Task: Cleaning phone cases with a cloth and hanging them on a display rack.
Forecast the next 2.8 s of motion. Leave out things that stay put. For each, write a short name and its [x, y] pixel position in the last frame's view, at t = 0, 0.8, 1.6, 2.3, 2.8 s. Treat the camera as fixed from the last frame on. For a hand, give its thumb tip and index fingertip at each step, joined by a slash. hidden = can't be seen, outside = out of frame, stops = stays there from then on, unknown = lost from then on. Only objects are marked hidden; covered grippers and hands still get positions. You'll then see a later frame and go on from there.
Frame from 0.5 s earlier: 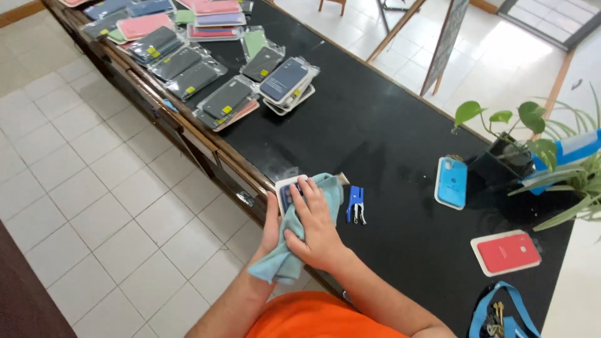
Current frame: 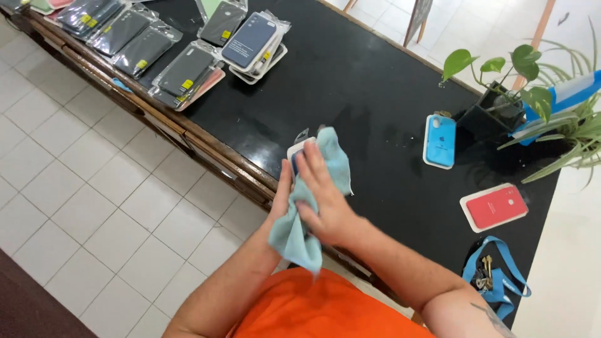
navy blue phone case in white packaging: [300, 167] [196, 221] outside hidden hidden
light blue cloth: [308, 207] [296, 130] hidden hidden hidden
left hand: [290, 152]/[326, 152] [175, 203]/[212, 184] outside unknown
right hand: [300, 193]/[300, 149] [322, 117]/[322, 95] outside unknown

